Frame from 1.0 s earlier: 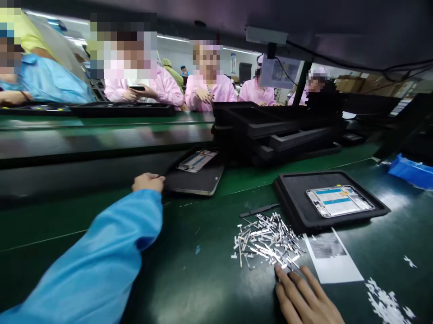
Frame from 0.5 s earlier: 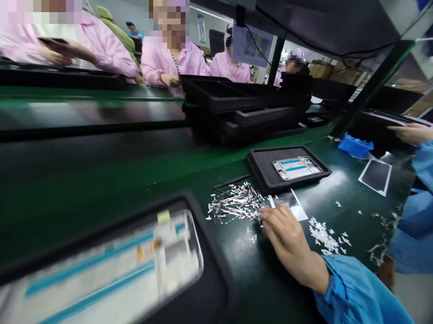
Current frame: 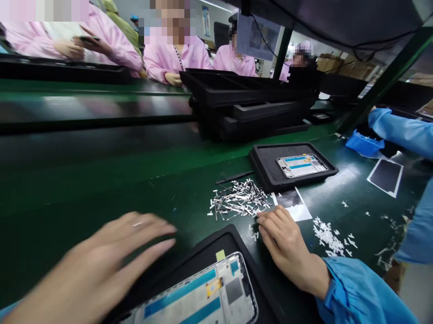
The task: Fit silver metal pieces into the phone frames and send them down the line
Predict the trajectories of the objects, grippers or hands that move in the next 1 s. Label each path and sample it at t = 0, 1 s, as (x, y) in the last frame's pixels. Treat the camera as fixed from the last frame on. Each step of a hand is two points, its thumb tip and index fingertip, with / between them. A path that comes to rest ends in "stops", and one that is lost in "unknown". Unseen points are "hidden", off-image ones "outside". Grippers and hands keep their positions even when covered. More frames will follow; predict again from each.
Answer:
left hand: (164, 241)/(176, 234) (223, 241)/(236, 245)
right hand: (265, 228)/(254, 231) (250, 236)/(241, 227)

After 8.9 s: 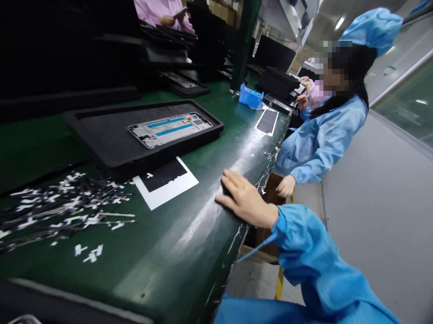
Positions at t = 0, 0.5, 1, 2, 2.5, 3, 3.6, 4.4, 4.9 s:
right hand: (219, 198)/(220, 182) (269, 208)/(253, 193) (202, 251)/(183, 241) unknown

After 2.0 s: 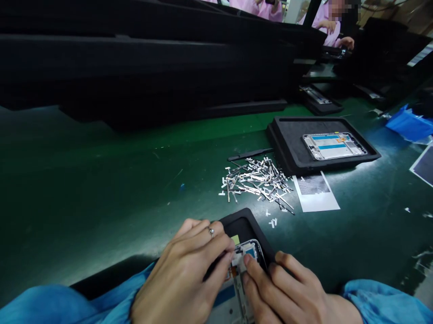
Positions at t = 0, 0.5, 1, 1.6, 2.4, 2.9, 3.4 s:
thin silver metal piece: (237, 248) (237, 249) (234, 249) (233, 249) (231, 250) (225, 252) (219, 254)
left hand: (227, 244)/(232, 262) (229, 259)/(229, 269) (230, 260)/(232, 271) (218, 262)/(238, 254) (216, 258)/(232, 252) (205, 266)/(226, 245) (199, 261)/(212, 256)
right hand: (267, 301)/(245, 289) (267, 294)/(244, 282) (263, 289)/(241, 277) (258, 295)/(238, 279) (252, 289)/(239, 284) (247, 286)/(234, 283) (244, 289)/(235, 286)

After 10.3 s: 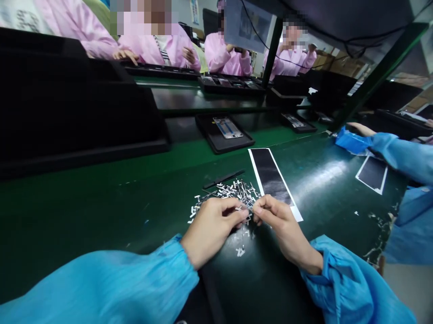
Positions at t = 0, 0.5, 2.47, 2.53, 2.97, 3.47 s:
thin silver metal piece: (249, 209) (251, 210) (179, 276) (173, 290) (154, 323) outside
left hand: (251, 209)/(248, 223) (253, 205)/(251, 214) (172, 282)/(169, 297) (169, 287)/(164, 312) outside outside
right hand: (255, 207)/(256, 216) (255, 210)/(256, 221) (266, 217)/(260, 215) (254, 235)/(250, 237) outside outside

